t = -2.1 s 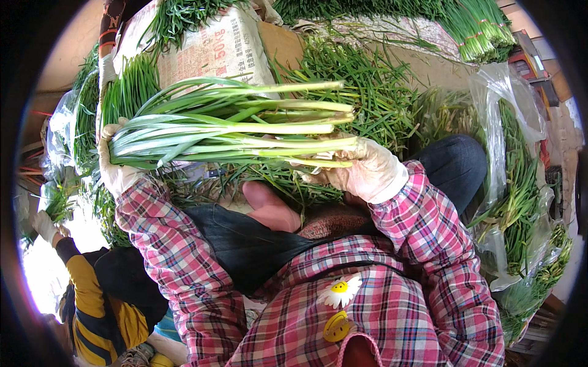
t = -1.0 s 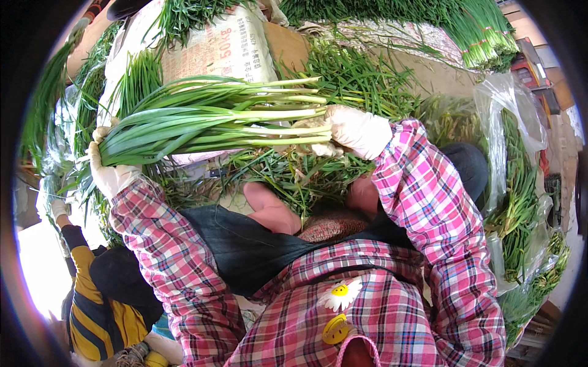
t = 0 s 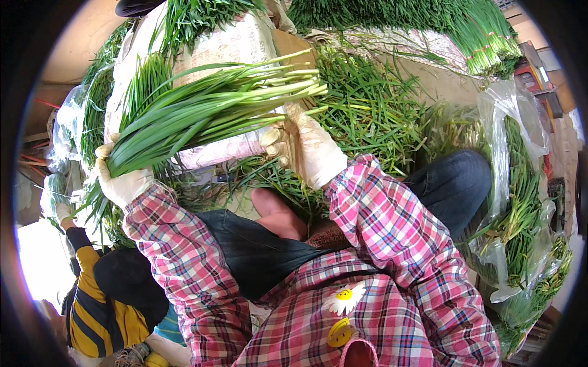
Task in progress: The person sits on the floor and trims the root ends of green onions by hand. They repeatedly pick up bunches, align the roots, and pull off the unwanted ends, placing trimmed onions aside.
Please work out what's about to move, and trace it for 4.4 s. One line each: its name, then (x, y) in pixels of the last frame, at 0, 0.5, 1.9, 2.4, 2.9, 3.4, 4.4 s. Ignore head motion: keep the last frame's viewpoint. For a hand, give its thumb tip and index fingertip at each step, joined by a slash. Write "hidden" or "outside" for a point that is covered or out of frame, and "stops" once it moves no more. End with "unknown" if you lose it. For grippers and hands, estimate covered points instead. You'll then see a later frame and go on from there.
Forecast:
bunch of green onions: (200, 112) (206, 112) (203, 163) (207, 179) (200, 165) (215, 174) (199, 196)
left hand: (99, 161)/(103, 149) (100, 161)/(102, 153) (89, 204)/(86, 203) (86, 219)/(80, 212) (78, 185)/(76, 180) (94, 221)/(86, 214) (83, 239)/(83, 248)
right hand: (293, 104)/(265, 121) (272, 143)/(267, 156) (358, 110)/(343, 109) (298, 165)/(284, 136) (327, 121)/(310, 114) (349, 124)/(327, 118) (309, 167)/(304, 164)

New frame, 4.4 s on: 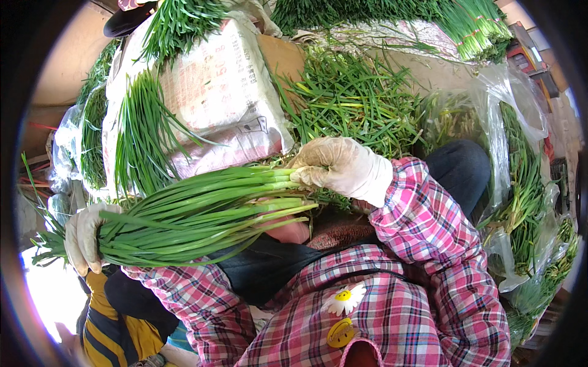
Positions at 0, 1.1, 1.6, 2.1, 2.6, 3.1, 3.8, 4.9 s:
bunch of green onions: (188, 216) (193, 208) (198, 186) (204, 180) (200, 187) (196, 208) (197, 212) (197, 222)
left hand: (84, 265)/(85, 273) (91, 259)/(82, 257) (81, 219)/(79, 222) (80, 219)/(78, 223) (94, 246)/(84, 237) (78, 253)/(85, 266) (85, 265)/(91, 274) (84, 272)/(86, 281)
right hand: (298, 176)/(294, 172) (324, 170)/(323, 157) (319, 123)/(310, 122) (339, 163)/(328, 149) (301, 165)/(290, 150) (290, 176)/(287, 174) (329, 158)/(323, 162) (376, 112)/(353, 110)

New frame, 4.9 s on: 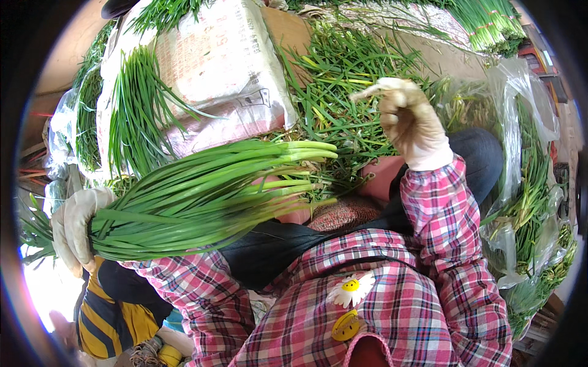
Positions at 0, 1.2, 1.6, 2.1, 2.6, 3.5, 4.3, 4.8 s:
bunch of green onions: (193, 202) (184, 133) (189, 136) (192, 136) (192, 156) (195, 174) (176, 163) (176, 158)
left hand: (76, 263)/(78, 272) (83, 182)/(79, 178) (77, 175)/(75, 167) (77, 173)/(77, 166) (65, 189)/(68, 198) (98, 239)/(83, 229) (66, 203)/(71, 202) (67, 189)/(67, 182)
right hand: (395, 88)/(369, 84) (364, 131)/(351, 109) (318, 136)/(310, 121) (312, 143)/(308, 132) (328, 173)/(325, 165) (342, 143)/(331, 122) (328, 116)/(315, 126) (334, 115)/(318, 127)

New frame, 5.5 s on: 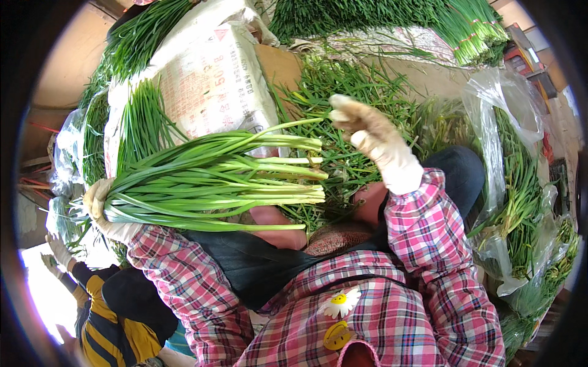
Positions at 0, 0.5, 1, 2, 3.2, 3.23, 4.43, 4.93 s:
bunch of green onions: (204, 182) (207, 180) (212, 184) (208, 163) (212, 171) (212, 171) (188, 163) (184, 192)
left hand: (92, 207)/(91, 211) (91, 202)/(91, 207) (93, 201)/(92, 201) (107, 189)/(99, 185) (102, 190)/(98, 186) (105, 187)/(100, 183) (95, 185)/(96, 182) (87, 220)/(93, 226)
right hand: (353, 133)/(338, 104) (325, 144)/(316, 146) (310, 169)/(293, 128) (335, 159)/(318, 158) (314, 187)/(310, 179) (315, 186)/(313, 180) (345, 142)/(335, 159) (341, 153)/(351, 91)

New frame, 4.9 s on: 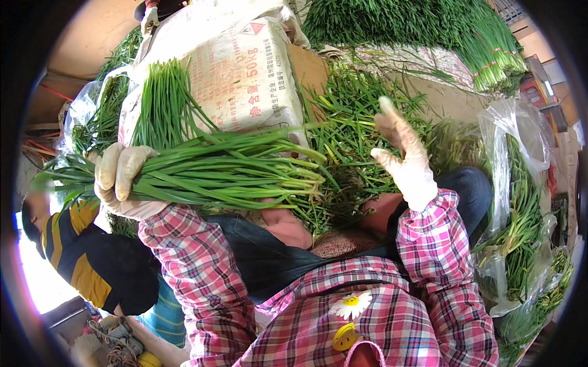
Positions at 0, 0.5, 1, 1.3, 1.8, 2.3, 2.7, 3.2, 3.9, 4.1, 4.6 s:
bunch of green onions: (211, 172) (229, 96) (349, 98) (388, 119) (408, 96) (390, 115) (270, 108) (268, 139) (238, 158) (254, 167) (308, 137)
left hand: (99, 183)/(105, 192) (254, 84)/(263, 87) (241, 87)/(249, 65) (306, 145)/(309, 119) (367, 213)/(346, 146) (287, 163)/(293, 123) (134, 157)/(122, 123) (138, 175)/(136, 125) (109, 188)/(98, 153) (131, 167)/(145, 123) (272, 109)/(309, 84)
right hand: (367, 159)/(386, 102) (278, 191)/(290, 117) (329, 153)/(320, 109) (408, 122)/(359, 81) (400, 123)/(385, 77) (431, 108)/(399, 80) (455, 89)/(439, 78) (320, 142)/(333, 126) (399, 93)/(404, 67) (399, 89)/(414, 100) (307, 166)/(302, 74)

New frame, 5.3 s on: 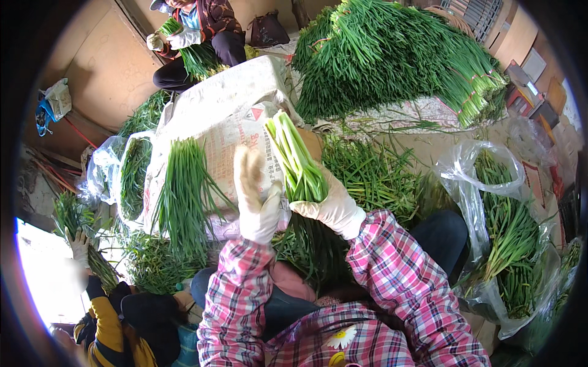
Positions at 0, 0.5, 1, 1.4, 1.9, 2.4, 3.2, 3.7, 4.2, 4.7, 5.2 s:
bunch of green onions: (306, 188) (305, 185) (301, 189) (302, 198) (304, 196) (318, 197) (310, 198) (320, 203) (332, 213) (304, 198) (325, 201)
left hand: (278, 183)/(241, 149) (322, 229)/(292, 192) (307, 227)/(291, 202) (315, 239)/(316, 227) (309, 241)/(311, 225) (302, 233)/(299, 209) (306, 242)/(308, 225) (305, 239)/(304, 216) (311, 249)/(313, 226) (304, 241)/(304, 222) (309, 241)/(306, 219)
right hand: (294, 208)/(295, 159) (290, 210)/(296, 167) (366, 143)/(354, 128) (357, 151)/(341, 125) (348, 164)/(344, 153) (372, 164)/(373, 162) (359, 180)/(357, 177) (371, 174)/(373, 179) (380, 192)/(379, 196) (391, 195)/(380, 176) (370, 168)/(362, 168)

